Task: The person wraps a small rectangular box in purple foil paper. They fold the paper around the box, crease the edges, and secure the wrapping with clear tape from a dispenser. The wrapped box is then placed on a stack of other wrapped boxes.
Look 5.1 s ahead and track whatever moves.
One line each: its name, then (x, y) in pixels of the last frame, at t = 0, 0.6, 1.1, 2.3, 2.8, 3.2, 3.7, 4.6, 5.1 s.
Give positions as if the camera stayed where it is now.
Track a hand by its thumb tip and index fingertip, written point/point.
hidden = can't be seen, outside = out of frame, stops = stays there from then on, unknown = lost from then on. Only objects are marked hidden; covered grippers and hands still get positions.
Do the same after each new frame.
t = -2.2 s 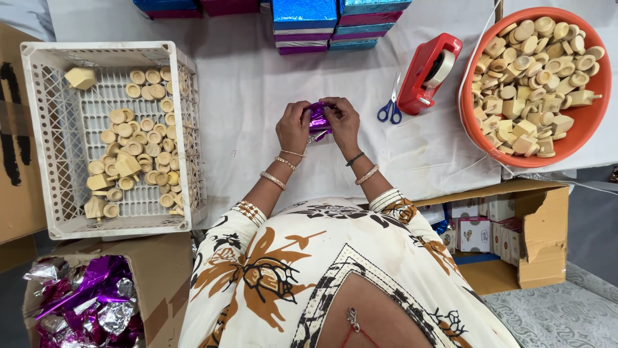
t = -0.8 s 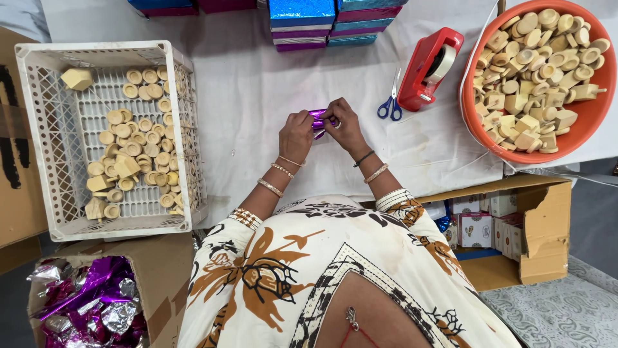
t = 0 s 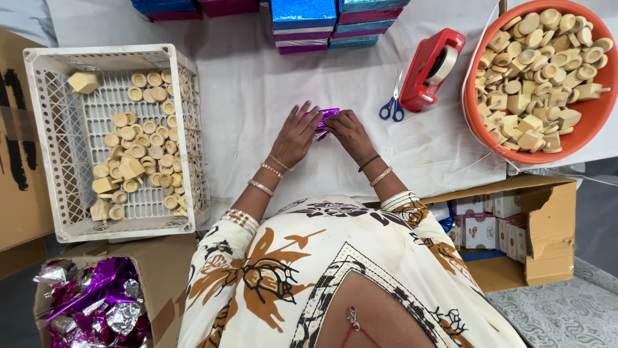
small box wrapped in purple foil: (323, 120) (325, 121) (323, 116) (320, 115) (320, 113) (320, 114) (322, 112) (326, 108) (327, 108)
left hand: (311, 132)/(319, 113) (310, 131)/(330, 118) (314, 126)/(327, 111) (310, 124)/(324, 111) (311, 125)/(324, 109) (311, 125)/(323, 111) (311, 125)/(324, 112) (311, 118)/(318, 104) (314, 117)/(316, 105)
right hand: (327, 129)/(325, 120) (436, 102)/(441, 97) (436, 95)/(435, 96) (430, 108)/(429, 109) (343, 113)/(344, 112) (333, 108)/(335, 107) (331, 107)/(348, 92) (349, 102)/(350, 94) (441, 102)/(443, 102)

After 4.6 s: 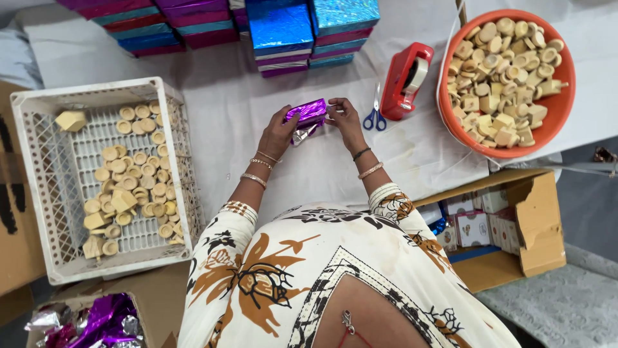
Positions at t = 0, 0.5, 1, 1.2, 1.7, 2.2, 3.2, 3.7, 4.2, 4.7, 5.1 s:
right hand: (328, 109)/(328, 101) (415, 102)/(416, 103) (415, 96)/(414, 97) (411, 101)/(413, 102) (407, 108)/(411, 110) (408, 110)/(409, 109) (325, 115)/(329, 112) (298, 111)/(300, 105) (296, 112)/(293, 103) (303, 112)/(303, 97) (317, 104)/(318, 93)

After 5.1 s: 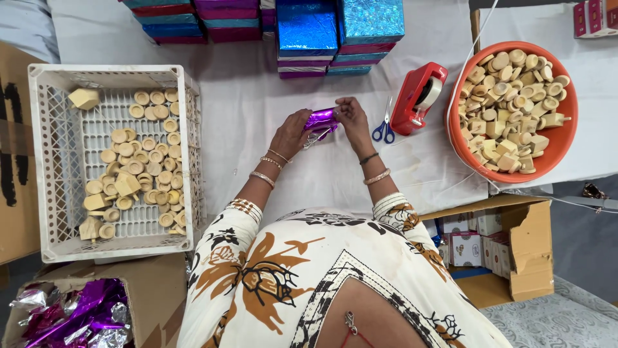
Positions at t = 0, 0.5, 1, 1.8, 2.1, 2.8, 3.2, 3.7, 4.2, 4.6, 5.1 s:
small box wrapped in purple foil: (321, 121) (319, 121) (321, 120) (318, 120) (320, 120) (323, 119) (310, 107) (314, 123) (321, 126) stops
left hand: (310, 131)/(310, 111) (307, 133)/(317, 117) (307, 133)/(317, 118) (308, 132)/(318, 118) (309, 132)/(318, 118) (312, 126)/(319, 103) (294, 117)/(276, 98) (302, 143)/(284, 125) (304, 128)/(306, 105) (313, 129)/(309, 110) (313, 127)/(309, 111)
right hand: (334, 112)/(336, 102) (328, 118)/(330, 115) (326, 120)/(332, 108) (328, 119)/(328, 116) (327, 117)/(331, 108) (345, 107)/(351, 104) (322, 159)/(324, 148) (329, 133)/(334, 116) (328, 134)/(328, 112) (333, 137)/(333, 114) (343, 119)/(343, 113)

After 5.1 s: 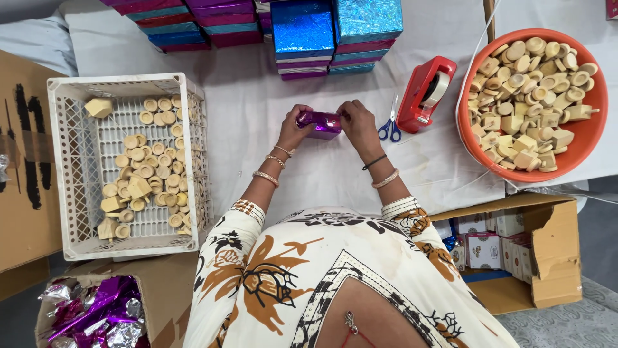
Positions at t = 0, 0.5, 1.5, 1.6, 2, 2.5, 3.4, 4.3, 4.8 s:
left hand: (314, 126)/(310, 111) (315, 123)/(310, 113) (315, 119)/(309, 114) (315, 119)/(309, 114) (311, 119)/(306, 110) (292, 117)/(292, 113) (304, 126)/(295, 125) (304, 133)/(309, 121) (305, 139)/(312, 127)
right hand: (341, 117)/(340, 111) (334, 133)/(332, 117) (344, 111)/(352, 104) (342, 113)/(351, 108) (317, 134)/(315, 122) (315, 132)/(311, 117) (318, 131)/(307, 113) (318, 127)/(318, 113) (327, 129)/(311, 116)

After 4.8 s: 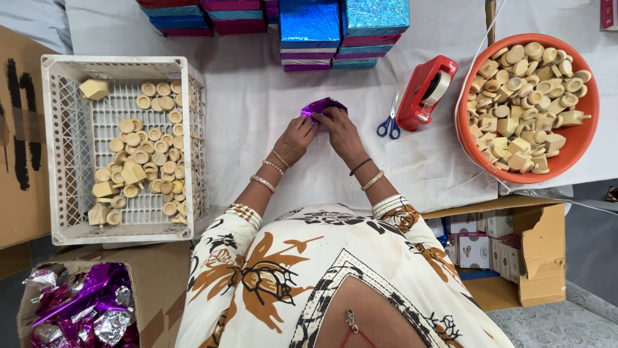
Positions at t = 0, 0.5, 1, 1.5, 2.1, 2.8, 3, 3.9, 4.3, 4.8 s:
small box wrapped in purple foil: (321, 112) (321, 113) (324, 113) (321, 113) (320, 113) (324, 114) (330, 115) stops
left hand: (307, 134)/(315, 123) (302, 137)/(307, 119) (307, 139)/(310, 120) (309, 142)/(314, 121) (312, 142)/(319, 124) (316, 145)/(322, 125) (316, 146)/(322, 123) (323, 146)/(334, 116) (325, 149)/(335, 117) (326, 150)/(335, 119)
right hand: (330, 125)/(315, 111) (323, 123)/(316, 111) (329, 125)/(320, 115) (317, 114)/(324, 107) (324, 112)/(324, 104) (334, 106)/(327, 96) (353, 99)/(353, 90) (346, 123)/(348, 119) (346, 121)/(351, 111) (342, 102)/(347, 92)

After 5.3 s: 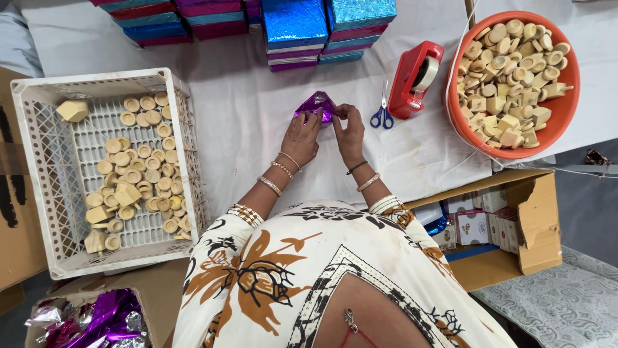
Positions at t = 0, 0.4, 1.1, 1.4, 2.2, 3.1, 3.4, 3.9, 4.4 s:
left hand: (313, 142)/(319, 109) (313, 142)/(319, 113) (312, 141)/(324, 112) (315, 145)/(321, 112) (315, 145)/(319, 114) (311, 146)/(315, 113) (310, 145)/(314, 114) (304, 116)/(302, 100) (301, 108)/(299, 94)
right hand: (332, 116)/(339, 108) (330, 117)/(332, 110) (334, 116)/(334, 102) (336, 117)/(335, 98) (322, 86)/(323, 75) (324, 105)/(327, 96) (323, 108)/(324, 97) (318, 107)/(319, 90) (323, 102)/(319, 89)

